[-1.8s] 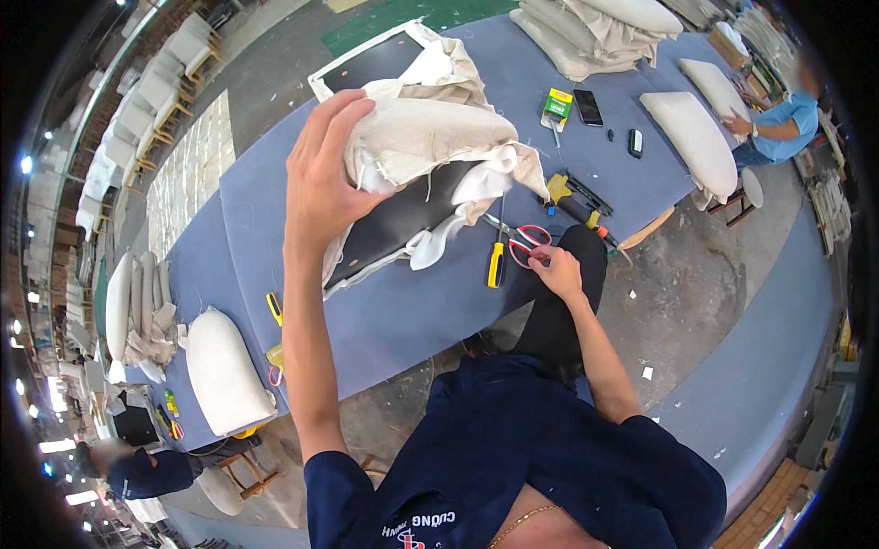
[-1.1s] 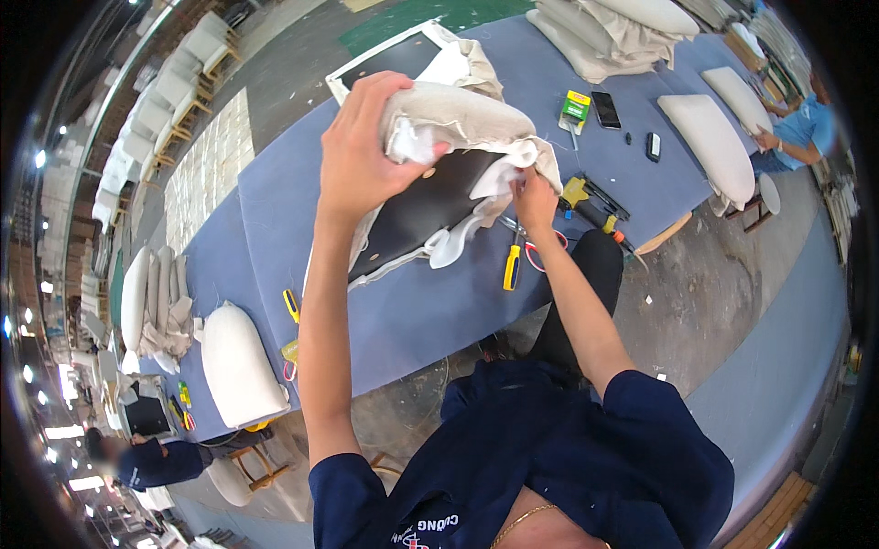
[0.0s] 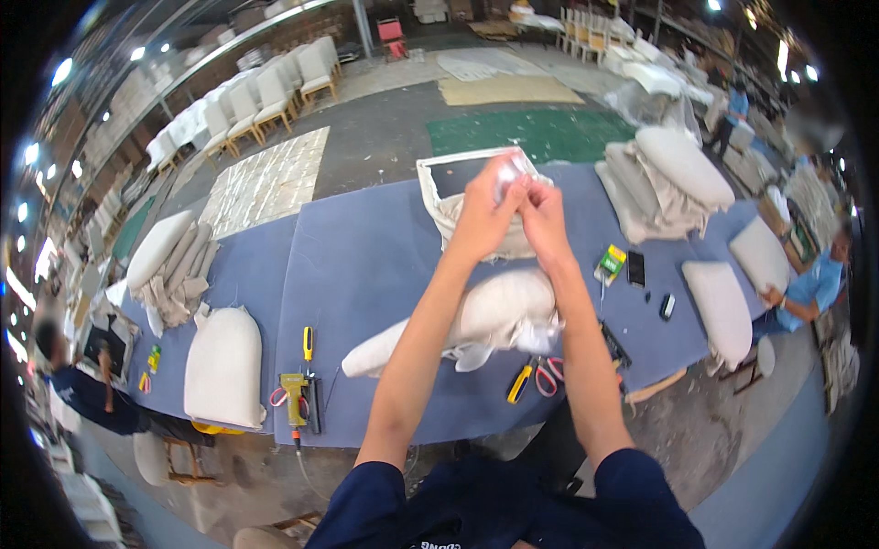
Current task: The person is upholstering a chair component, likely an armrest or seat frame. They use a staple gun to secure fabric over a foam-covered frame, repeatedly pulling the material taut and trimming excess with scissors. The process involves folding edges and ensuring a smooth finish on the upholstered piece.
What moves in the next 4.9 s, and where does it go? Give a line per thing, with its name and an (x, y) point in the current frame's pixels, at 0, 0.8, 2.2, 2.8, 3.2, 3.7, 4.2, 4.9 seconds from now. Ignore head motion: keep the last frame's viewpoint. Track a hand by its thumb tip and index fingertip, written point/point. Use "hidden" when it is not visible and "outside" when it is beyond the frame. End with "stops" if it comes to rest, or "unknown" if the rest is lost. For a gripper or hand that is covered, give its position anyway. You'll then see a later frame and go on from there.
beige fabric-covered seat cushion: (460, 324) (460, 324) (474, 275) (475, 269) (480, 280) (466, 266) stops
tuft of white batting: (511, 176) (548, 189) (522, 244) (486, 210) (458, 207) (430, 186) (428, 188) (434, 196)
left hand: (523, 180)/(519, 154) (525, 184)/(511, 204) (485, 260)/(500, 232) (489, 205)/(473, 197) (480, 217)/(485, 200) (447, 194)/(455, 182) (441, 197)/(449, 186) (449, 204)/(456, 189)
right hand: (512, 179)/(501, 183) (588, 176)/(581, 178) (582, 242)/(578, 233) (533, 245)/(527, 233) (481, 229)/(488, 230) (573, 367)/(573, 366) (567, 369)/(568, 373) (557, 375)/(557, 373)

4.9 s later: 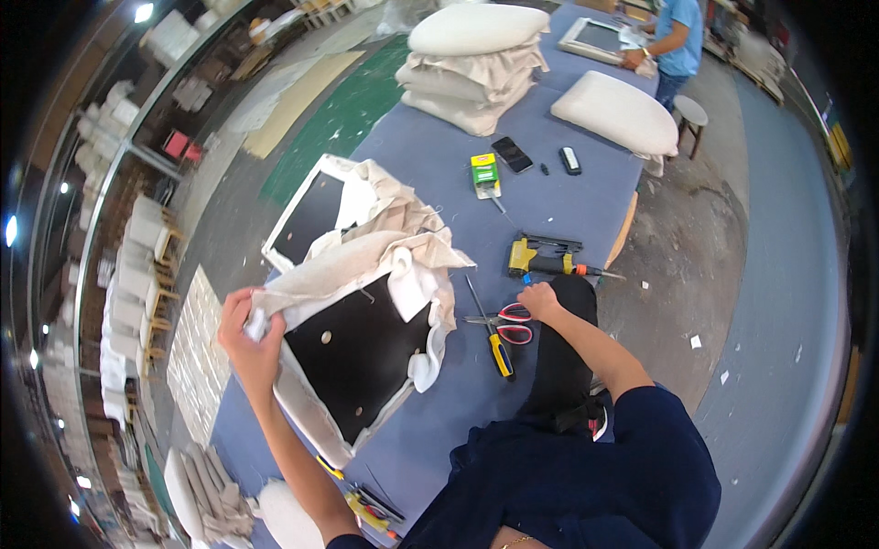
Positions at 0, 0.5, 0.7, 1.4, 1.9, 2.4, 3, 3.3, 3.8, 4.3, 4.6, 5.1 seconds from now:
beige fabric-covered seat cushion: (354, 334) (345, 345) (343, 348) (350, 371) (360, 373) (350, 352) (349, 382) (363, 392) (362, 397) (367, 398) (360, 397) (392, 387)
tuft of white batting: (255, 324) (267, 331) (283, 318) (297, 352) (332, 379) (322, 384) (324, 385) (325, 385) (348, 401) (371, 416) (362, 406) (393, 416)
thin metal stuffing rod: hidden hidden (516, 296) (383, 335) (387, 342) (374, 348) (415, 365) hidden hidden hidden hidden hidden
left hand: (274, 314)/(265, 298) (282, 319)/(267, 306) (293, 314)/(275, 301) (308, 347)/(289, 331) (339, 371)/(320, 360) (333, 364)/(315, 368) (365, 437)/(324, 360) (395, 452)/(354, 374) (414, 450)/(370, 386) (426, 454)/(385, 395) (428, 437)/(373, 380) (460, 446)/(405, 386)
right hand: (529, 305)/(528, 304) (547, 287)/(549, 288) (520, 304)/(520, 306) (426, 346)/(423, 340) (378, 349)/(378, 344) (373, 348)/(377, 343) (404, 386)/(409, 375) (409, 411)/(416, 394) (465, 417)/(483, 405) (449, 426)/(466, 401) (450, 413)/(470, 398) (484, 426)/(497, 400)

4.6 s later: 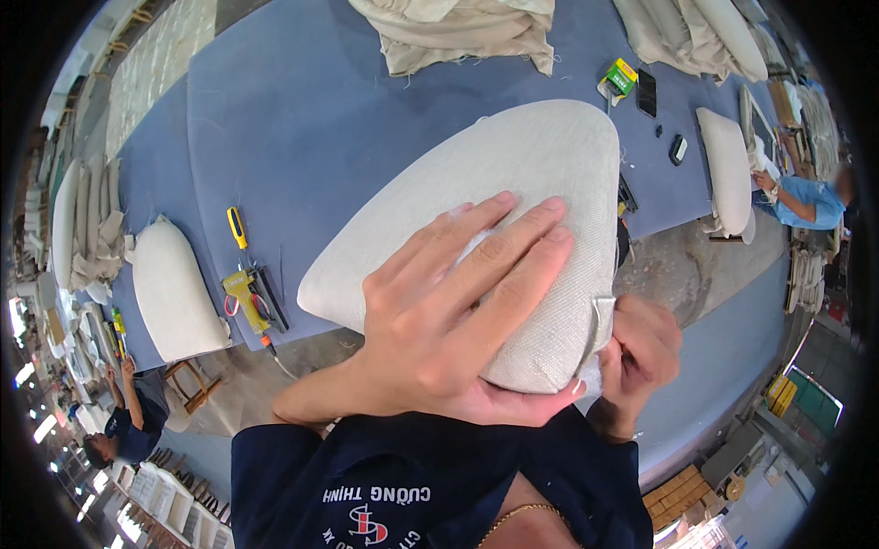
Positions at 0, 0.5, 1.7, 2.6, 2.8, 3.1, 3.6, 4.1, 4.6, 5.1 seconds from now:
beige fabric-covered seat cushion: (481, 226) (528, 244) (503, 250) (510, 251) (507, 256) (514, 249) (547, 236) (513, 210) (481, 253) (429, 265)
tuft of white batting: (474, 244) (507, 289) (479, 310) (496, 291) (499, 286) (505, 280) hidden hidden hidden hidden
thin metal stuffing rod: hidden hidden hidden hidden hidden hidden (579, 327) (490, 323) (569, 335) (625, 342)
left hand: (565, 364)/(555, 230) (584, 391)/(570, 265) (554, 402)/(554, 307) (576, 390)/(558, 249) (574, 396)/(563, 261) (580, 382)/(569, 259) (528, 369)/(492, 226) (437, 389)/(320, 195) (534, 372)/(505, 252) (551, 375)/(525, 263)
right hand: (583, 334)/(595, 321) (578, 359)/(603, 337) (573, 358)/(595, 335) (590, 353)/(606, 324) (589, 354)/(611, 321) (590, 318)/(615, 281) (559, 315)/(584, 299) (497, 322)/(532, 297) (560, 323)/(593, 286) (617, 322)/(628, 288)

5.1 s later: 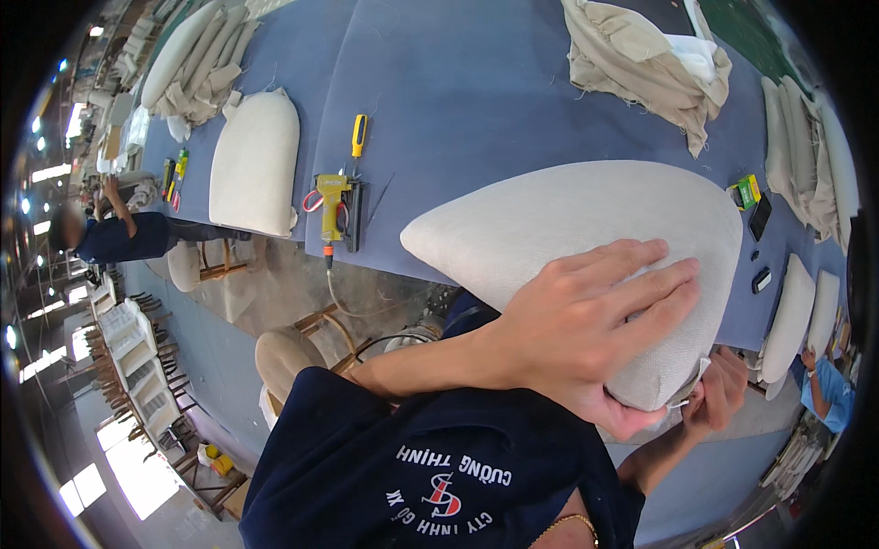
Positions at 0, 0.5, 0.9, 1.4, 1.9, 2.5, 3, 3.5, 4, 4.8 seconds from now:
beige fabric-covered seat cushion: (591, 254) (581, 240) (622, 228) (663, 243) (671, 282) (633, 307) (633, 307) (633, 307) (633, 307) (549, 240)
tuft of white batting: hidden hidden hidden hidden hidden (685, 220) (690, 201) (679, 244) (700, 258) (682, 18)
thin metal stuffing rod: (681, 402) (707, 365) (670, 366) hidden hidden (679, 164) (711, 167) (727, 211) (754, 254) outside
left hand: (646, 393)/(686, 289) (663, 375)/(700, 271) (661, 342)/(689, 260) (661, 354)/(694, 272) (647, 369)/(709, 330) (684, 172)/(698, 143) (690, 199)/(681, 198) (692, 202)/(687, 217) (702, 238)/(655, 271) (625, 288)/(612, 274)
right hand: (688, 380)/(700, 360) (706, 351)/(714, 328) (676, 341)/(694, 332) (664, 343)/(687, 336) (754, 260)/(767, 249) (671, 209)/(669, 198) (690, 207)/(696, 212) (713, 222)/(698, 241) (749, 237)/(717, 258) outside/(642, 8)

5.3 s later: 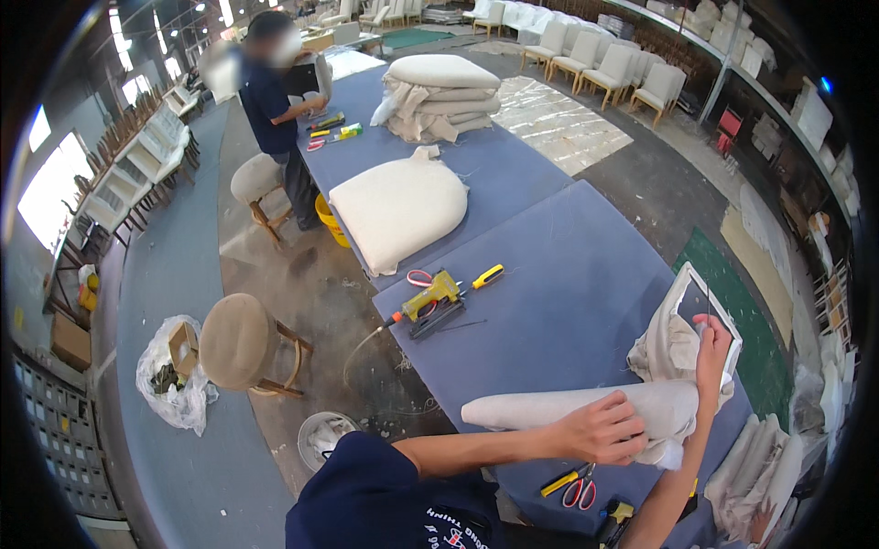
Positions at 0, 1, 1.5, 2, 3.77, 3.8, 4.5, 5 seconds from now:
beige fabric-covered seat cushion: (591, 416) (619, 403) (622, 403) (669, 381) (609, 399) (608, 401) (669, 422) (659, 432)
tuft of white batting: (702, 329) (686, 417) (703, 415) (695, 373) hidden hidden (702, 458) (690, 477)
thin metal stuffing rod: (709, 305) (704, 453) (721, 441) hidden hidden hidden hidden hidden
left hand: (630, 448)/(632, 438) (685, 397)/(667, 395) (696, 415)/(683, 407) (683, 352)/(670, 354) (687, 434)/(676, 424) (685, 437)/(675, 427) (684, 448)/(710, 437) (676, 471)/(695, 464)
right hand: (706, 326)/(698, 324) (688, 413)/(691, 403) (699, 410)/(703, 407) (688, 412)/(698, 398) (661, 451)/(665, 439) (661, 453)/(665, 440) (647, 470)/(646, 469) (634, 487)/(639, 482)

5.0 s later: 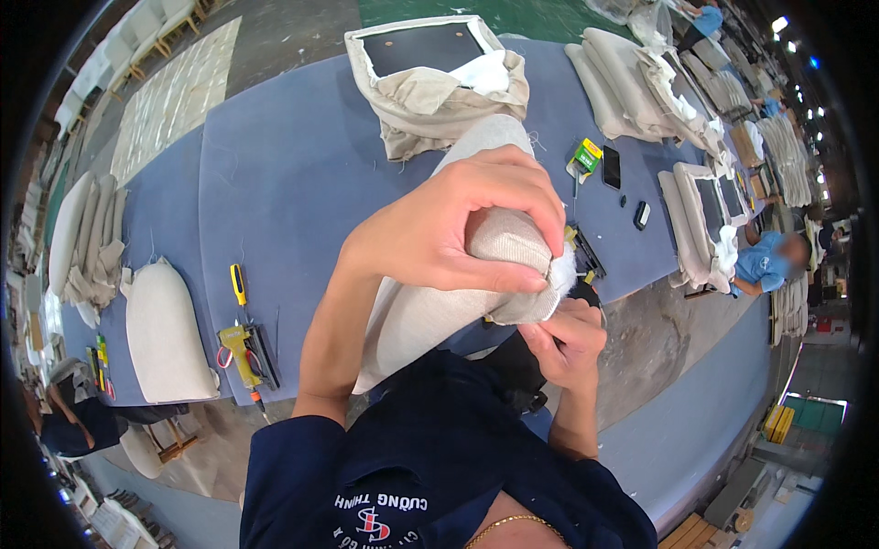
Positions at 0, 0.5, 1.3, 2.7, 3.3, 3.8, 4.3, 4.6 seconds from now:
beige fabric-covered seat cushion: (453, 261) (488, 247) (472, 253) (403, 267) (446, 264) (460, 259) (470, 258) (477, 262)
tuft of white batting: (562, 270) (584, 268) (565, 259) (492, 237) (545, 261) (561, 282) (571, 292) (575, 289)
left hand: (531, 287)/(547, 250) (556, 275)/(566, 249) (534, 267)/(545, 238) (458, 235)/(470, 206) (516, 270)/(532, 243) (533, 283)/(545, 262) (547, 296)/(561, 272) (541, 292)/(561, 268)
right hand: (515, 320)/(514, 309) (514, 317)/(508, 311) (501, 314)/(502, 298) (459, 318)/(461, 304) (502, 320)/(506, 310) (533, 340)/(530, 328) (542, 348)/(540, 338) (546, 344)/(544, 335)

